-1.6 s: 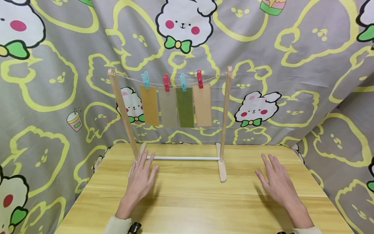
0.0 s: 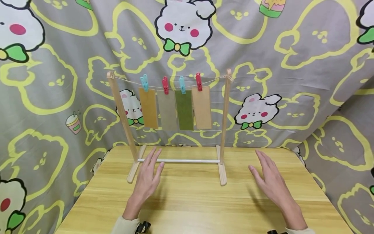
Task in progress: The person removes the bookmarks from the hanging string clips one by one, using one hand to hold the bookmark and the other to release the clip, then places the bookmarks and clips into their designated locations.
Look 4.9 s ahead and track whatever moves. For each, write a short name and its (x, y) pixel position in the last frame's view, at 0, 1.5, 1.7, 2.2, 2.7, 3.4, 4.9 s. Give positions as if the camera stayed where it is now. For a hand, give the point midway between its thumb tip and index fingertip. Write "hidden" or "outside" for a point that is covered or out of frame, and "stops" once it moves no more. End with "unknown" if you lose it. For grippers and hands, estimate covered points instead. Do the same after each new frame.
left hand: (161, 157) (169, 154) (170, 153) (174, 152) (176, 149) (180, 148) (186, 142)
right hand: (255, 158) (248, 153) (247, 153) (245, 152) (242, 151) (239, 150) (233, 145)

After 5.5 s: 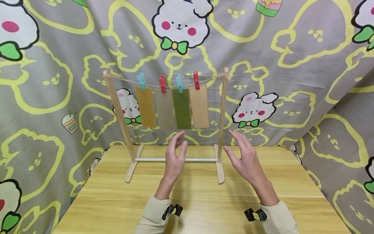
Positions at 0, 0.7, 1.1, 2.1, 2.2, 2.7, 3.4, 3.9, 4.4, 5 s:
left hand: (186, 137) (188, 134) (189, 131) (191, 126) (192, 125) (193, 123) (196, 123) (196, 125) stops
right hand: (228, 140) (225, 133) (223, 131) (216, 120) (216, 119) (213, 115) (211, 110) (207, 103) (205, 93) (202, 79)

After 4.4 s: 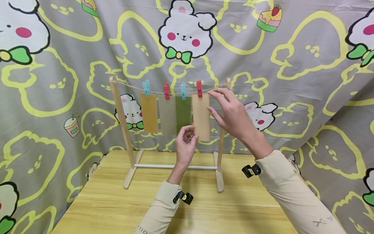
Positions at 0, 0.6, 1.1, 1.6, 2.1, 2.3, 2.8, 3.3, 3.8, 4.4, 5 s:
red clothespin: (199, 89) (199, 89) (199, 89) (199, 89) (201, 89) (201, 89) (201, 90) (202, 87) (203, 82) (212, 77) (228, 82)
left hand: (197, 132) (196, 133) (196, 133) (195, 133) (195, 133) (194, 133) (193, 133) (193, 133) (194, 135) (192, 137) (193, 139)
right hand: (209, 100) (206, 87) (204, 79) (201, 78) (200, 80) (200, 81) (200, 82) (202, 78) (204, 71) (215, 66) (232, 74)

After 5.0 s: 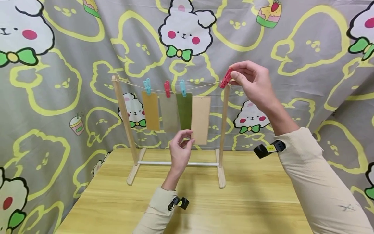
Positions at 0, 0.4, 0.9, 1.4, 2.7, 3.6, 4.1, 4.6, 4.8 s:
beige bookmark: (200, 120) (200, 122) (201, 127) (202, 133) (200, 144) (204, 151) (207, 156) (209, 161) (208, 162)
red clothespin: (226, 79) (231, 86) (237, 99) (239, 111) (250, 141) (261, 148) (261, 150) stops
left hand: (194, 136) (193, 138) (194, 143) (195, 149) (194, 161) (199, 167) (202, 171) (205, 176) (204, 177)
right hand: (230, 71) (237, 79) (243, 94) (246, 107) (259, 139) (272, 146) (271, 148) (268, 148) (267, 148)

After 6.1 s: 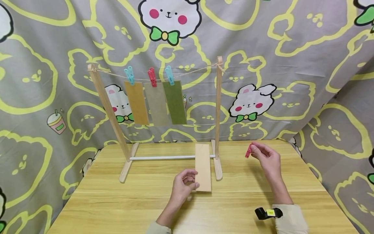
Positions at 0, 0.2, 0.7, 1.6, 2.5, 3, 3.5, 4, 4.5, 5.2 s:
beige bookmark: (203, 168) (202, 170) (203, 174) (204, 180) (205, 182) stops
red clothespin: (249, 151) (248, 153) (246, 156) (244, 164) (243, 170) (242, 171) stops
left hand: (199, 181) (198, 184) (199, 187) (201, 192) (202, 194) (203, 195) (203, 196) (203, 195) (203, 185) (197, 170)
right hand: (254, 146) (253, 147) (251, 150) (246, 157) (243, 163) (242, 164) (242, 165) (243, 165) (247, 162) (247, 155)

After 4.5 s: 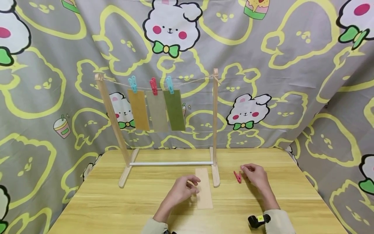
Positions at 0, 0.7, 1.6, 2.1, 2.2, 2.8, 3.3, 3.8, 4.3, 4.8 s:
left hand: (200, 189) (195, 175) (187, 165) (183, 162) (182, 161) (179, 159) (176, 157) (173, 154) (170, 150) (169, 145)
right hand: (244, 168) (244, 161) (242, 154) (238, 154) (237, 154) (232, 153) (228, 154) (223, 153) (217, 150) (213, 146)

